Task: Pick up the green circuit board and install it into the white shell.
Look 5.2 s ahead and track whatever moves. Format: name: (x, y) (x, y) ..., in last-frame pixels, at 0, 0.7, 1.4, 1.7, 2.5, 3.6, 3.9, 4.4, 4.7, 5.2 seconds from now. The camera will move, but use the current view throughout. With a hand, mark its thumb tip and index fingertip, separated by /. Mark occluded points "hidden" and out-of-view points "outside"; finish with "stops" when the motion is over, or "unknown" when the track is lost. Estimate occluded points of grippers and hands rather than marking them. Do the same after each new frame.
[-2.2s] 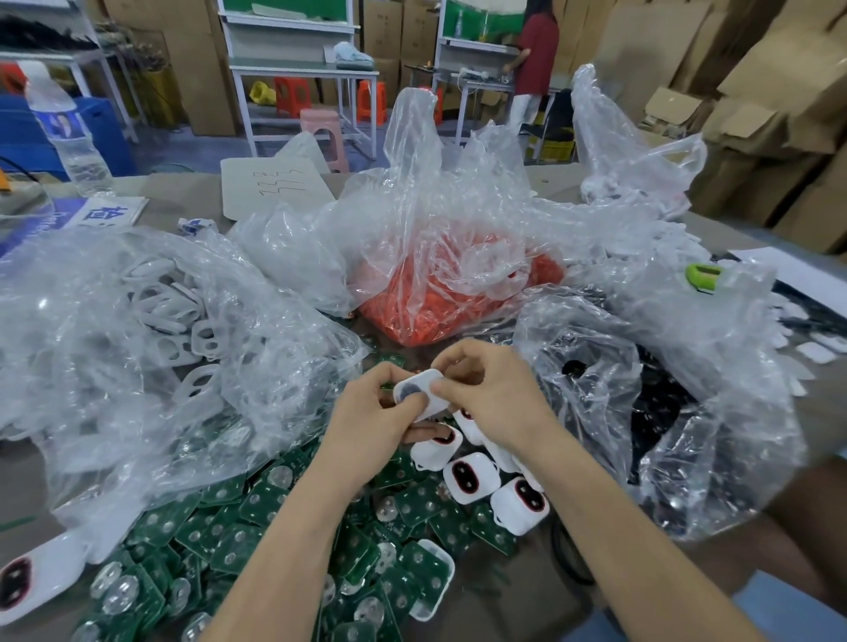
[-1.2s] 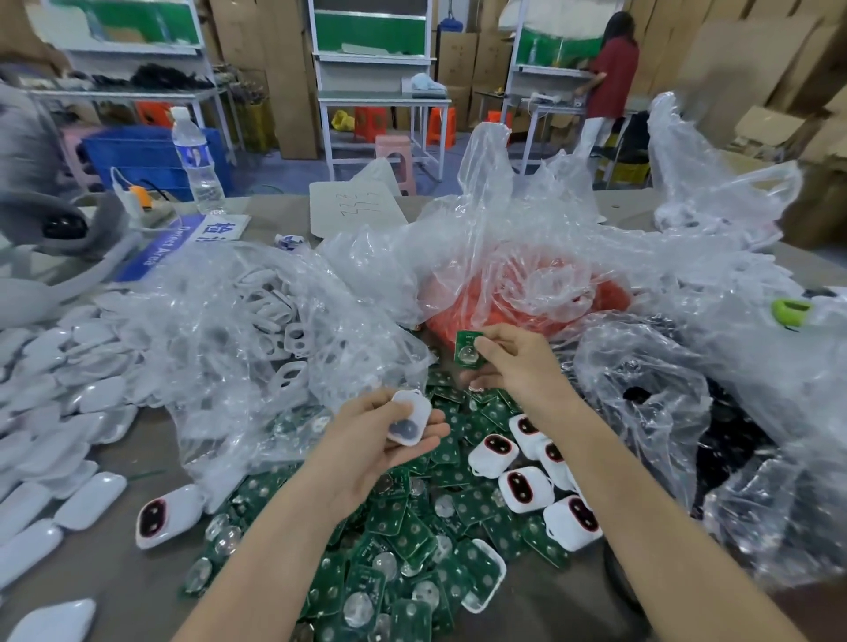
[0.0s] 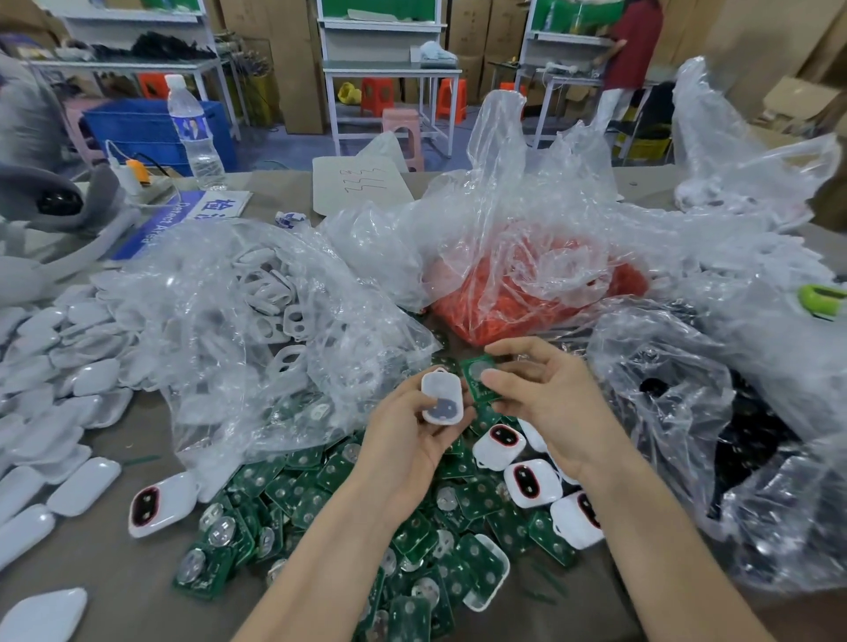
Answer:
white shell with dark window: (442, 397) (453, 403) (434, 399) (441, 399) (446, 407) (450, 417) stops
green circuit board: (482, 376) (477, 381) (556, 422) (580, 561) (588, 571) (454, 402) (455, 407) (452, 409) (462, 400) (453, 405)
left hand: (446, 406)/(458, 374) (449, 398)/(456, 367) (438, 394)/(438, 368) (443, 394)/(452, 375) (449, 403)/(463, 394) (454, 421)/(481, 392) (454, 418)/(482, 394) (452, 420)/(469, 384) (452, 424)/(467, 388) (449, 421)/(464, 391)
right hand: (477, 376)/(483, 351) (467, 394)/(475, 361) (548, 448)/(541, 410) (566, 577)/(563, 538) (568, 574)/(573, 543) (458, 402)/(460, 386) (459, 403)/(458, 390) (452, 418)/(449, 391) (465, 408)/(458, 379) (454, 407)/(457, 389)

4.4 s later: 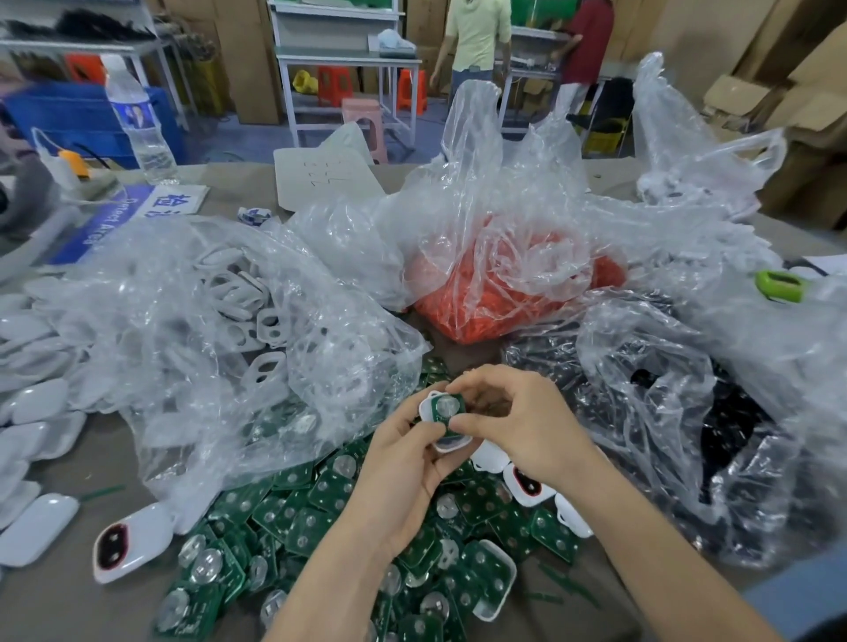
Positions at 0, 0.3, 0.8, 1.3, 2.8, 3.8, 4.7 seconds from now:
white shell with dark window: (445, 421) (445, 417) (447, 422) (449, 423) (442, 410) (459, 401) (459, 417)
left hand: (446, 424)/(463, 385) (447, 427)/(460, 389) (443, 425)/(457, 392) (451, 419)/(459, 394) (442, 421)/(450, 379) (453, 417)/(461, 373) (446, 405)/(468, 400)
right hand: (447, 422)/(443, 394) (461, 410)/(452, 381) (449, 410)/(451, 392) (443, 404)/(445, 392) (470, 396)/(454, 377) (466, 402)/(466, 395) (464, 416)/(466, 414)

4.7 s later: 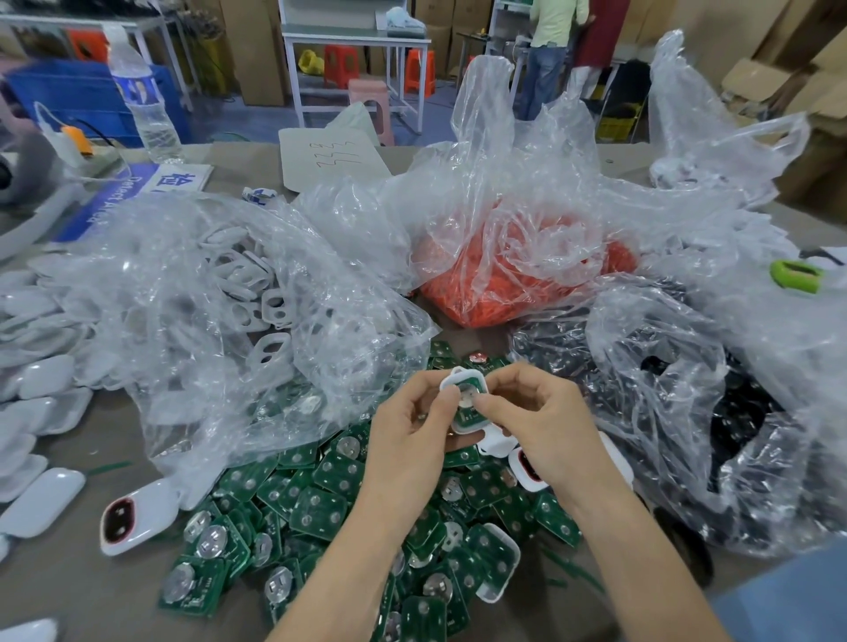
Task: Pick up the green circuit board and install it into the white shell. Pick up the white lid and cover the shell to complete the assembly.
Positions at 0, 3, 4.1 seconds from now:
white shell with dark window: (466, 400) (453, 395) (447, 401)
green circuit board: (467, 402) (453, 396) (445, 401)
white lid: hidden (507, 375) (486, 395)
left hand: (453, 387)/(476, 382) (458, 388)/(461, 344) (434, 398)/(441, 357)
right hand: (471, 399)/(473, 397) (508, 384)/(505, 343) (446, 404)/(450, 378)

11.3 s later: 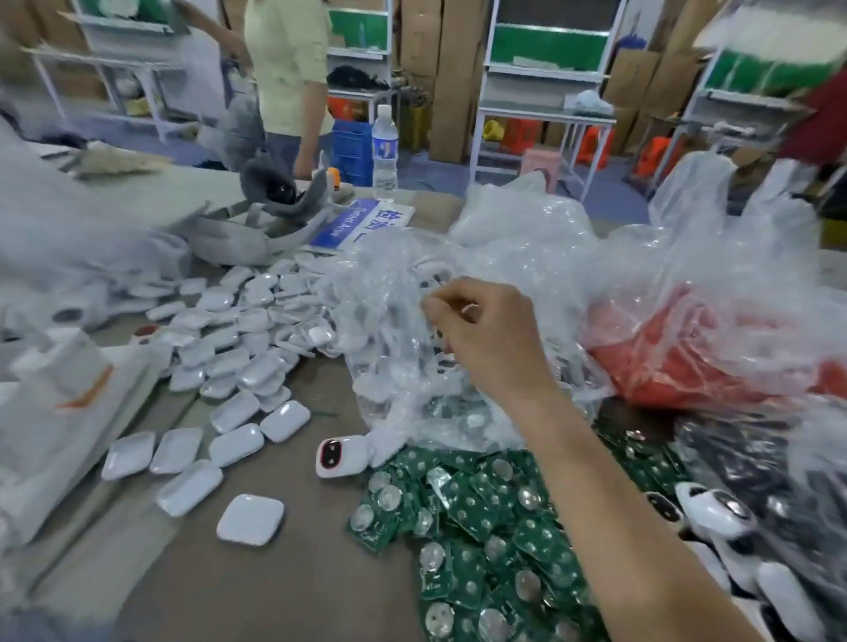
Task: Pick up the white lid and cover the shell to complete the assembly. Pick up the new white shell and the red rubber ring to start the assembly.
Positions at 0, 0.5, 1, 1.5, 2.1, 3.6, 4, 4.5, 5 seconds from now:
white shell with open window: hidden hidden hidden (499, 337) (482, 328) (531, 346) (534, 357) (535, 366) (533, 358)
right hand: (427, 303)/(421, 311) (324, 342)/(305, 328) (457, 335)/(452, 317) (501, 328)/(503, 328) (698, 318)/(710, 315) (727, 325)/(730, 324) (739, 309)/(742, 301) (694, 335)/(689, 330) (706, 320)/(697, 308)

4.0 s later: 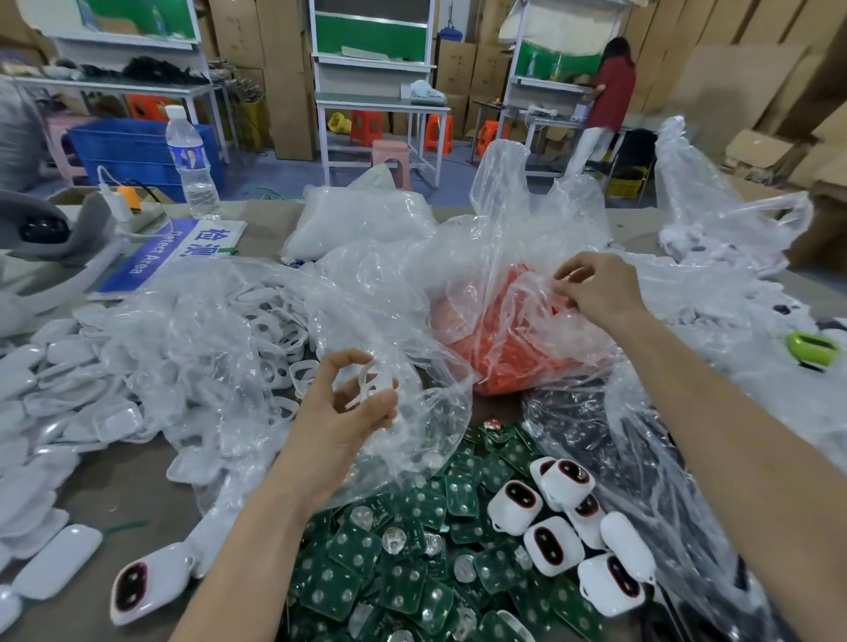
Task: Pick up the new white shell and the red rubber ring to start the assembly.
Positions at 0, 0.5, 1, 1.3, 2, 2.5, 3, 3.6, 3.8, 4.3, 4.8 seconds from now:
white shell with open window: (371, 388) (375, 396) (373, 387) (379, 388) (421, 435) (422, 425) (427, 424) (426, 424) (427, 423) stops
red rubber ring: hidden hidden hidden (556, 264) (432, 412) stops
left hand: (394, 397)/(377, 360) (384, 393)/(380, 369) (383, 389)/(388, 351) (383, 385)/(396, 345) (436, 415)/(433, 408) (421, 410)/(437, 387) (423, 413)/(443, 389) (422, 424)/(444, 394) (426, 418)/(444, 391) (425, 404)/(453, 387) (427, 406)/(457, 387)
right hand: (555, 285)/(556, 277) (529, 313)/(524, 309) (536, 297)/(528, 286) (557, 260)/(561, 259) (441, 420)/(437, 400) (440, 420)/(439, 398) (431, 416)/(434, 397) (429, 420)/(432, 401) (430, 417)/(434, 402) (423, 420)/(425, 392) (440, 406)/(436, 390)

